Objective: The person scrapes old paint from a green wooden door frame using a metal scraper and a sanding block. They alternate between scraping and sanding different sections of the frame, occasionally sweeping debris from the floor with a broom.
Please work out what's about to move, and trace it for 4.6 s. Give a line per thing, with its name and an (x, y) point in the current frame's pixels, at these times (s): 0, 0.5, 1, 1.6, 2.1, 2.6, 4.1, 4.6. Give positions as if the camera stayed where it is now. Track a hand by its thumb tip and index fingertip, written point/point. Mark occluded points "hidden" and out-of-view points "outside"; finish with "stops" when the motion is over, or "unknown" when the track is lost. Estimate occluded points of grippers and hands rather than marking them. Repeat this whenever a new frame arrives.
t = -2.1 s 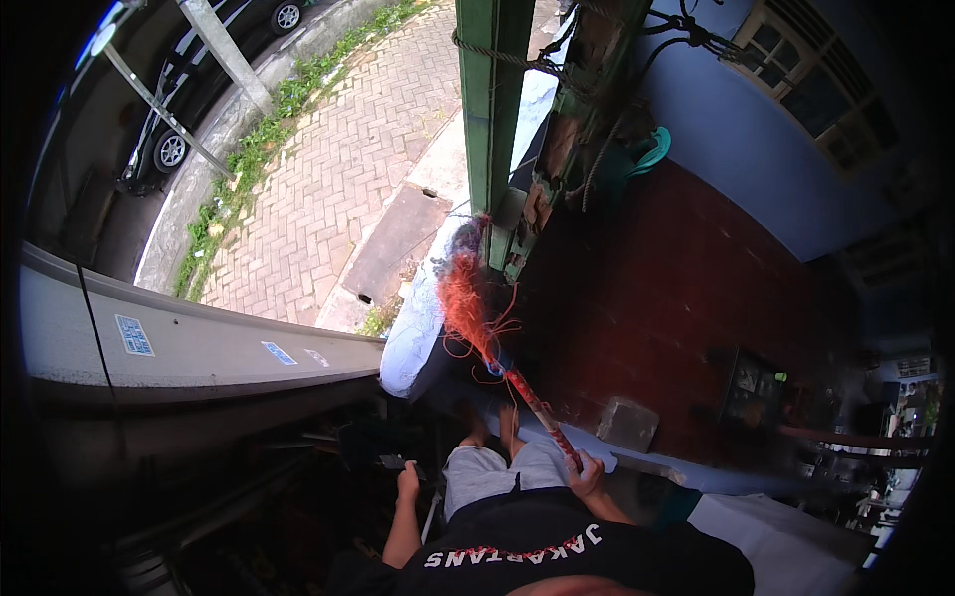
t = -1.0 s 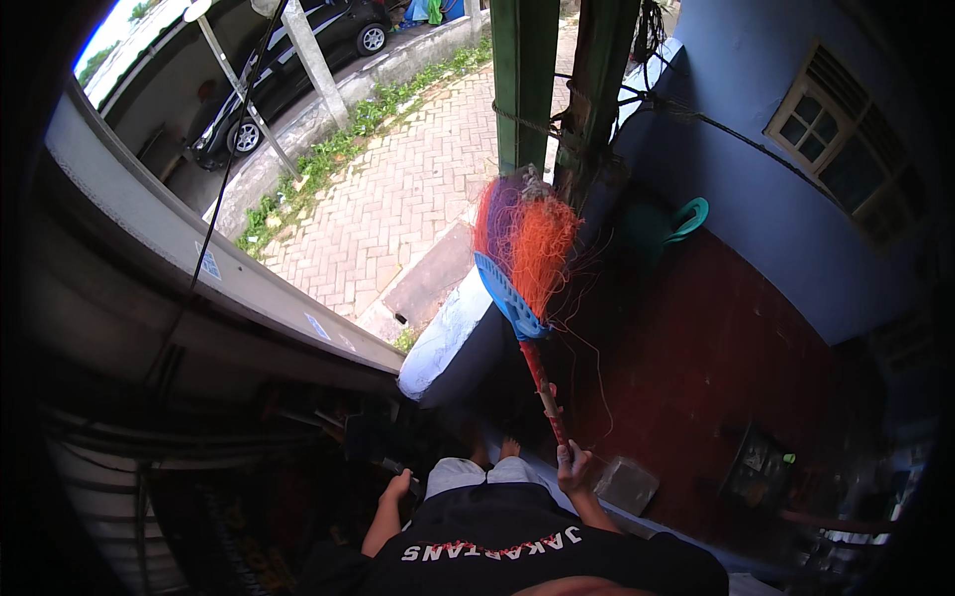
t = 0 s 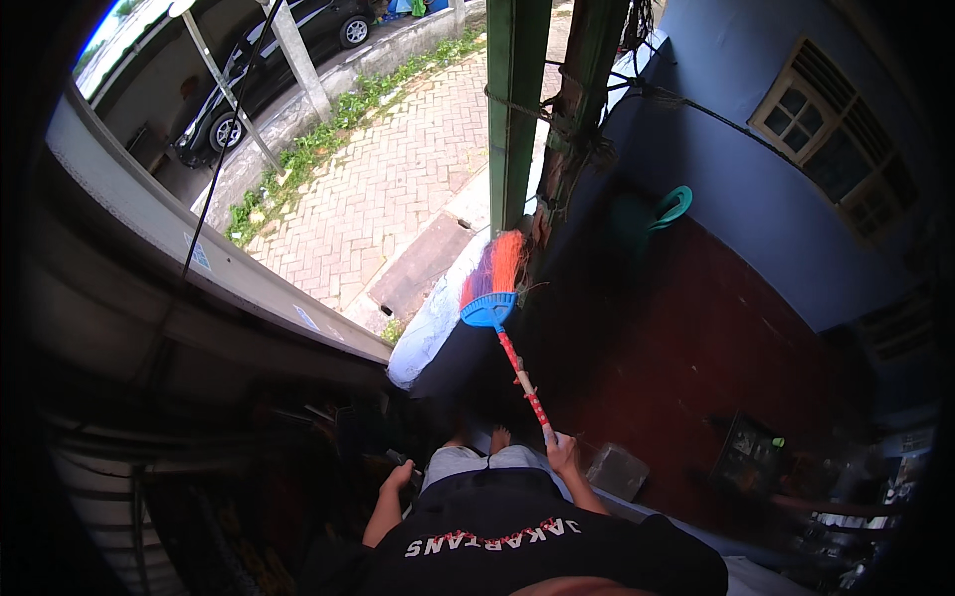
broom with orange and purple bristles: (500, 329) (526, 296) (517, 345) (520, 369) (519, 342) (522, 342) (548, 362) (546, 350)
dark sandpaper piece: (400, 460) (388, 443) (391, 425) (390, 435) (400, 421) (397, 417) (416, 401) (497, 192)
left hand: (410, 462)/(416, 474) (400, 444)/(406, 458) (402, 431)/(407, 443) (401, 440)/(405, 453) (410, 429)/(415, 444) (408, 424)/(411, 440) (425, 413)/(425, 412) (513, 190)/(521, 160)
right hand: (547, 426)/(549, 440) (569, 415)/(567, 431) (558, 443)/(557, 457) (563, 462)/(566, 473) (554, 442)/(554, 459) (546, 443)/(546, 460) (560, 454)/(561, 459) (546, 469)/(545, 475)

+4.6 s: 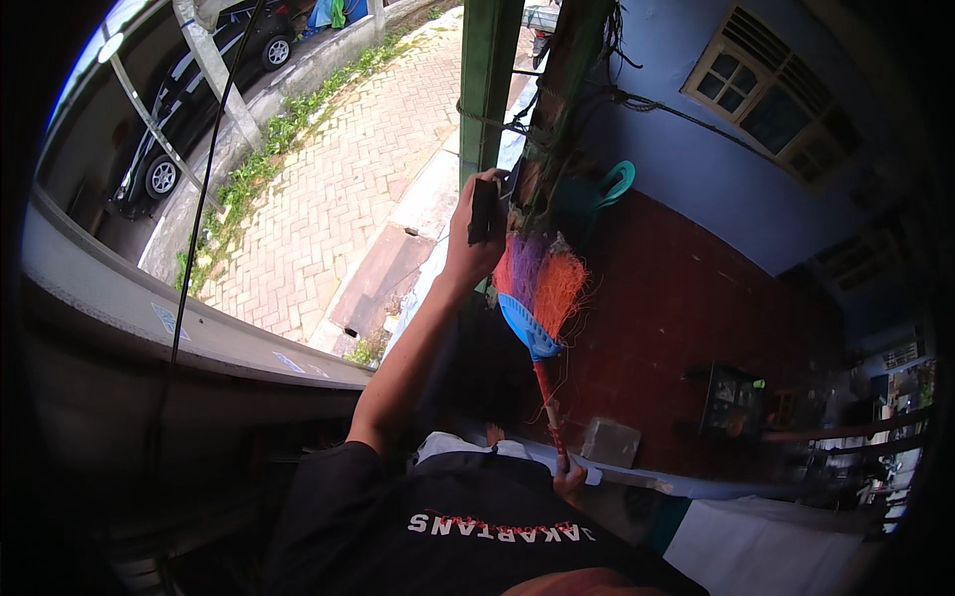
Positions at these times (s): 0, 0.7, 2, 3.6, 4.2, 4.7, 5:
broom with orange and purple bristles: (534, 346) (527, 349) (696, 176) (536, 404) (499, 396) (496, 411) (496, 405)
dark sandpaper piece: (482, 210) (536, 92) (488, 266) (416, 474) (443, 526) (454, 540) (446, 536)
left hand: (497, 206)/(502, 176) (537, 107)/(526, 100) (503, 261)/(506, 247) (426, 484)/(421, 484) (460, 527)/(453, 532) (467, 538)/(463, 547) (451, 534)/(458, 540)
right hand: (560, 456)/(560, 462) (549, 462)/(547, 472) (620, 327)/(591, 330) (593, 456)/(601, 461) (542, 424)/(546, 429) (530, 434)/(533, 441) (544, 445)/(548, 448)

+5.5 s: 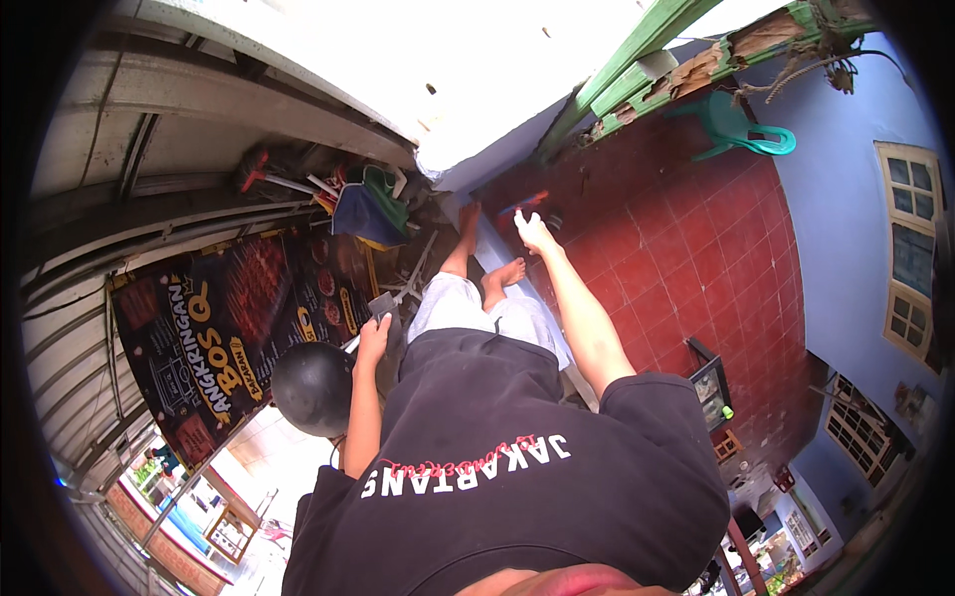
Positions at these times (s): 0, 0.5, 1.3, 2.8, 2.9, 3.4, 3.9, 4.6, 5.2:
dark sandpaper piece: (384, 311) (452, 244) (552, 164) outside outside hidden hidden hidden hidden
dark sandpaper piece: hidden (453, 280) (547, 207) (554, 295) (561, 308) (570, 316) (594, 343) (582, 330) (558, 354)
left hand: (389, 315)/(388, 323) (453, 260)/(458, 259) (534, 166)/(536, 183) outside outside unknown
right hand: (516, 220)/(529, 220) (468, 261)/(465, 249) (567, 199)/(580, 182) (575, 298)/(580, 297) (581, 315)/(584, 315) (590, 329)/(593, 337) (614, 351)/(611, 347) (597, 339)/(597, 341) (582, 356)/(581, 358)

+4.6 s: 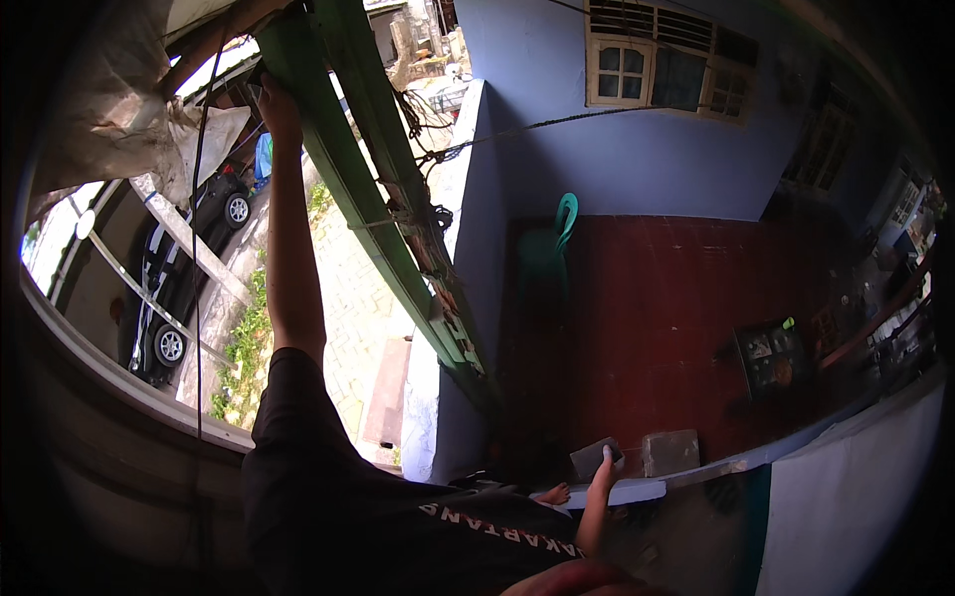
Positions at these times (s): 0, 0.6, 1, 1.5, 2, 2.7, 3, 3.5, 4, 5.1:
dark sandpaper piece: (260, 77) (254, 62) (319, 117) (321, 120) (310, 120) (306, 124) (342, 209) (289, 109) (283, 111) (231, 121)
dark sandpaper piece: (595, 457) (601, 484) (538, 246) (352, 38) (394, 109) (396, 101) (384, 98) (416, 91) (402, 163) (439, 284)
left hand: (265, 78)/(280, 74) (262, 66)/(273, 63) (324, 133)/(320, 99) (328, 136)/(322, 102) (332, 132)/(320, 104) (326, 146)/(320, 116) (344, 224)/(354, 198) (311, 122)/(315, 97) (318, 130)/(309, 114) (287, 143)/(244, 131)
right hand: (606, 448)/(614, 449) (612, 466)/(618, 467) (533, 249)/(530, 236) (338, 65)/(313, 49) (383, 139)/(365, 128) (384, 135)/(366, 120) (368, 122)/(350, 111) (415, 94)/(404, 71) (397, 162)/(398, 153) (432, 282)/(433, 266)

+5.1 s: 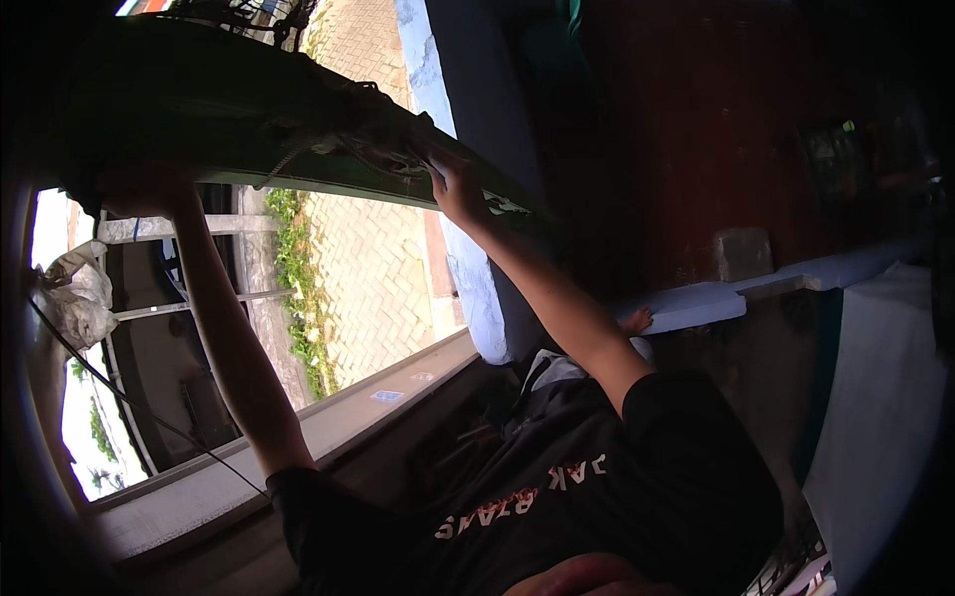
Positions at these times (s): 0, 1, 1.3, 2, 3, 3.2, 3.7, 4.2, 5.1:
dark sandpaper piece: (90, 194) (78, 206) (74, 203) (95, 199) (71, 222) (65, 223) (74, 222) (64, 230) hidden
dark sandpaper piece: (433, 161) (339, 143) (318, 135) (333, 119) (411, 161) (510, 198) (462, 187) (417, 168) (422, 160)
left hand: (159, 133)/(108, 181) (132, 146)/(97, 189) (134, 137)/(98, 181) (143, 137)/(104, 175) (134, 162)/(87, 205) (130, 159)/(80, 212) (132, 154)/(86, 195) (132, 160)/(86, 206) (98, 185)/(85, 211)
right hand: (423, 163)/(414, 141) (348, 159)/(325, 129) (316, 156)/(293, 122) (339, 137)/(314, 118) (414, 167)/(406, 147) (500, 195)/(498, 186) (469, 198)/(460, 180) (420, 187)/(413, 160) (408, 186)/(416, 134)

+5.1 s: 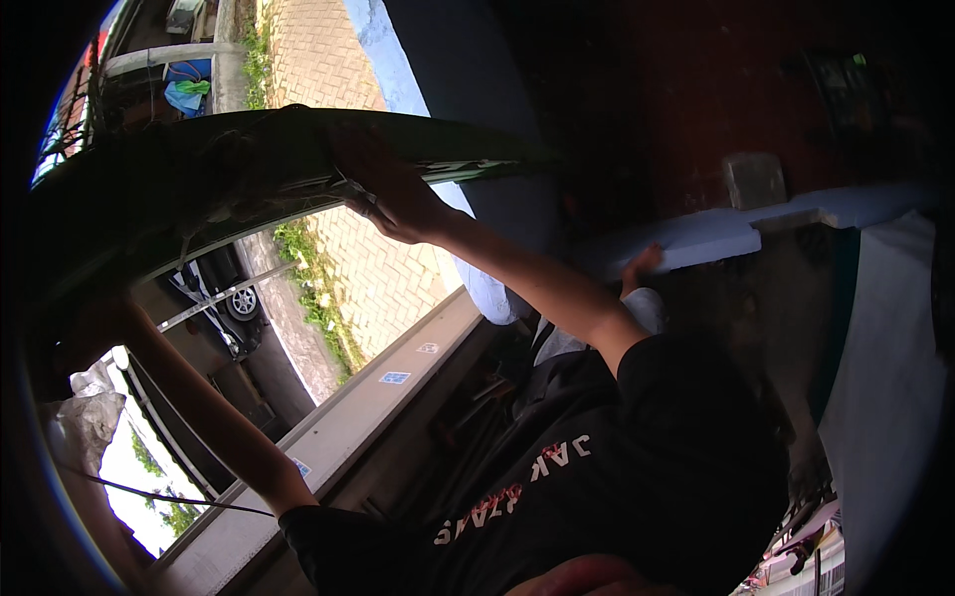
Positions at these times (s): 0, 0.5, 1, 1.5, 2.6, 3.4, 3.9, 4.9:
dark sandpaper piece: hidden hidden hidden hidden (135, 289) (177, 282) (43, 315) hidden
dark sandpaper piece: (346, 167) (371, 108) (423, 136) (486, 158) (296, 202) (307, 164) (292, 223) hidden
left hand: (51, 342)/(55, 353) (54, 367)/(50, 352) (56, 370)/(55, 368) (59, 348)/(54, 362) (140, 281)/(150, 260) (182, 292)/(189, 251) (46, 319)/(57, 269) unknown
right hand: (340, 201)/(329, 140) (380, 133)/(364, 103) (423, 154)/(417, 129) (476, 162)/(475, 142) (294, 213)/(286, 188) (299, 184)/(317, 174) (295, 249)/(320, 228) unknown

